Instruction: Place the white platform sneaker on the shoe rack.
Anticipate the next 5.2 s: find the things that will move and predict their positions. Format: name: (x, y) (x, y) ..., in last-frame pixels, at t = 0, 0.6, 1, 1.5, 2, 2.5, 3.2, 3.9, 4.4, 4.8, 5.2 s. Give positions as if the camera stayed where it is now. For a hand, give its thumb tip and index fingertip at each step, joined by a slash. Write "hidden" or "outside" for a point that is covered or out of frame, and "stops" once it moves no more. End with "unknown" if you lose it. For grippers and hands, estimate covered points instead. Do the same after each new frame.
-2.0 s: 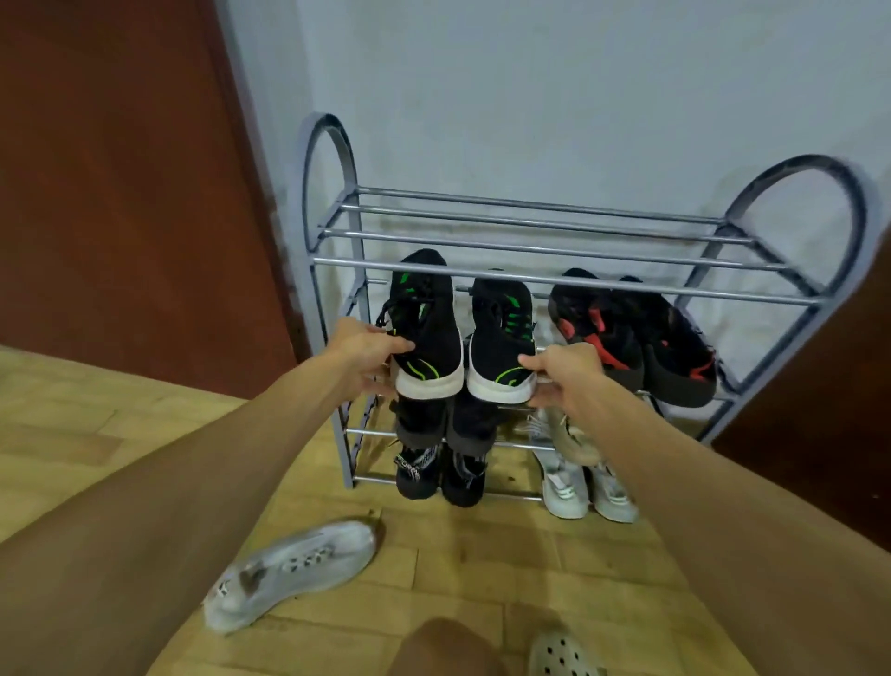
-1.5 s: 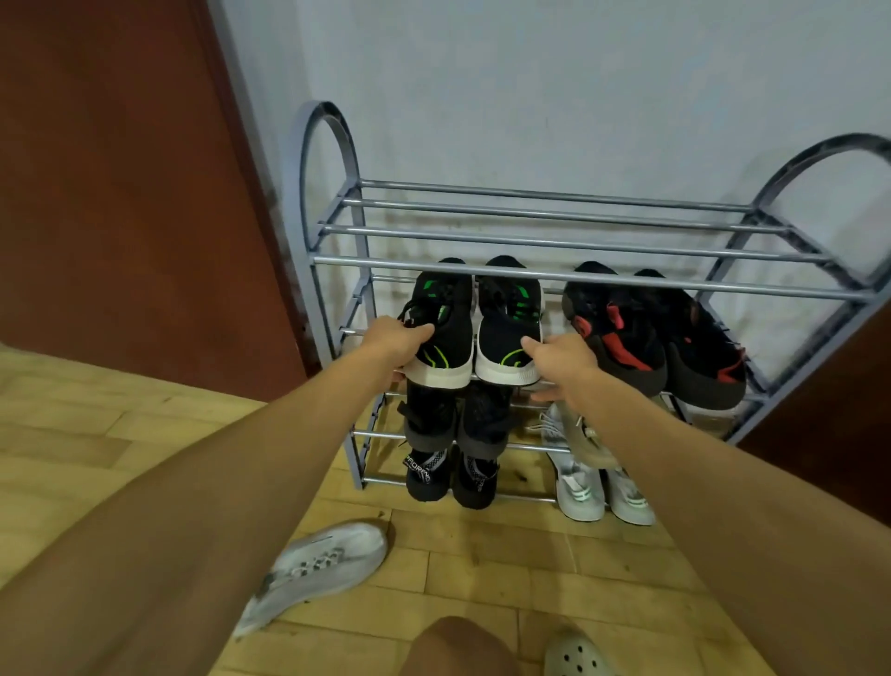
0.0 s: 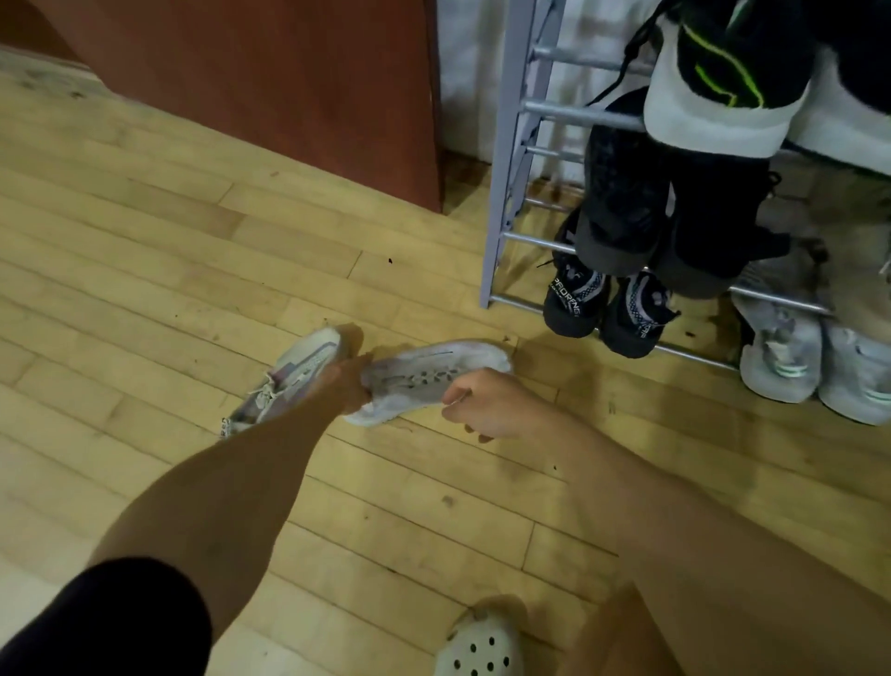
white platform sneaker: (425, 379) (435, 443) (570, 374) hidden outside outside outside outside hidden outside outside
left hand: (373, 395)/(366, 354) (411, 503)/(401, 499) (529, 538)/(527, 488) unknown
right hand: (452, 410)/(460, 407) (507, 454)/(499, 452) (614, 491)/(614, 439) unknown

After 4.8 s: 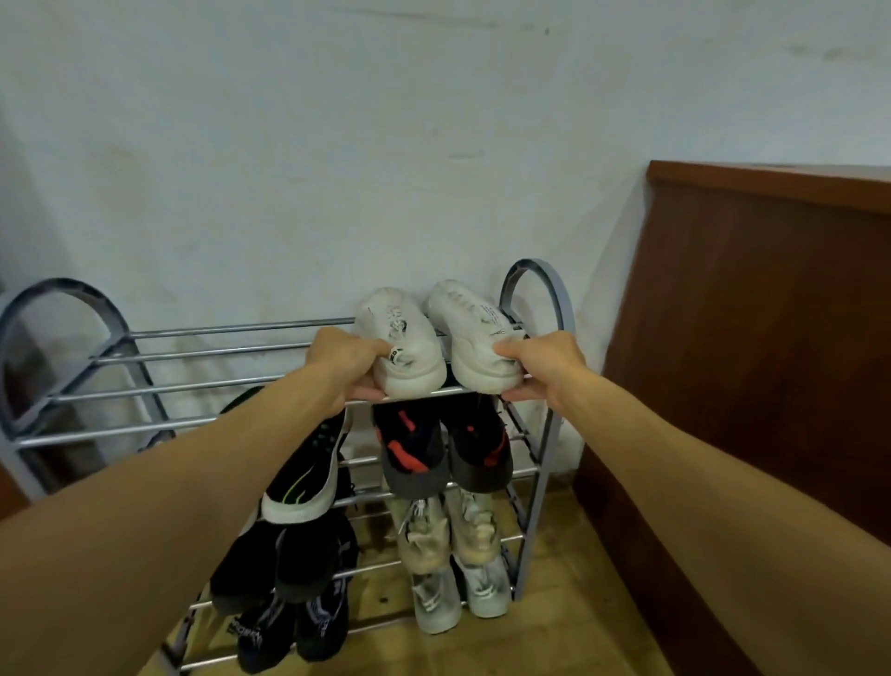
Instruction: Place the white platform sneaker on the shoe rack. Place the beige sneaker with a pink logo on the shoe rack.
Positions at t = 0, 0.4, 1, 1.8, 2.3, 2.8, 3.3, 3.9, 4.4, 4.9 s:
left hand: (397, 354)/(385, 355) (397, 356)/(387, 358) outside outside outside outside outside outside outside outside
right hand: (490, 349)/(502, 352) (495, 341)/(505, 360) outside outside outside outside outside outside outside outside

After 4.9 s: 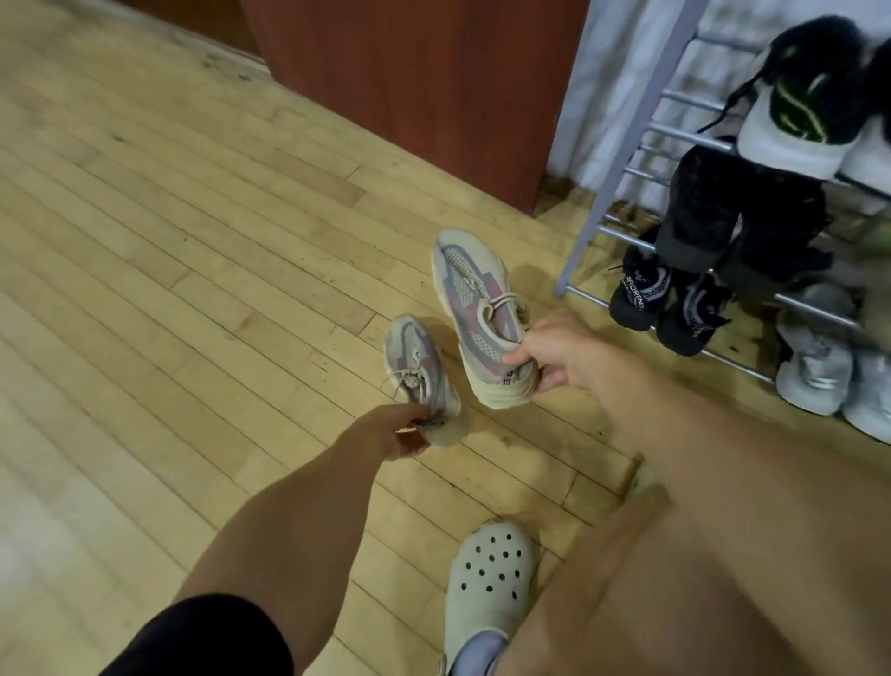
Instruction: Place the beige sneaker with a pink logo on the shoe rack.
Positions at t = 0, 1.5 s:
beige sneaker with pink logo: (420, 378) outside
left hand: (434, 416)/(431, 423) outside
right hand: (495, 366)/(505, 349) outside

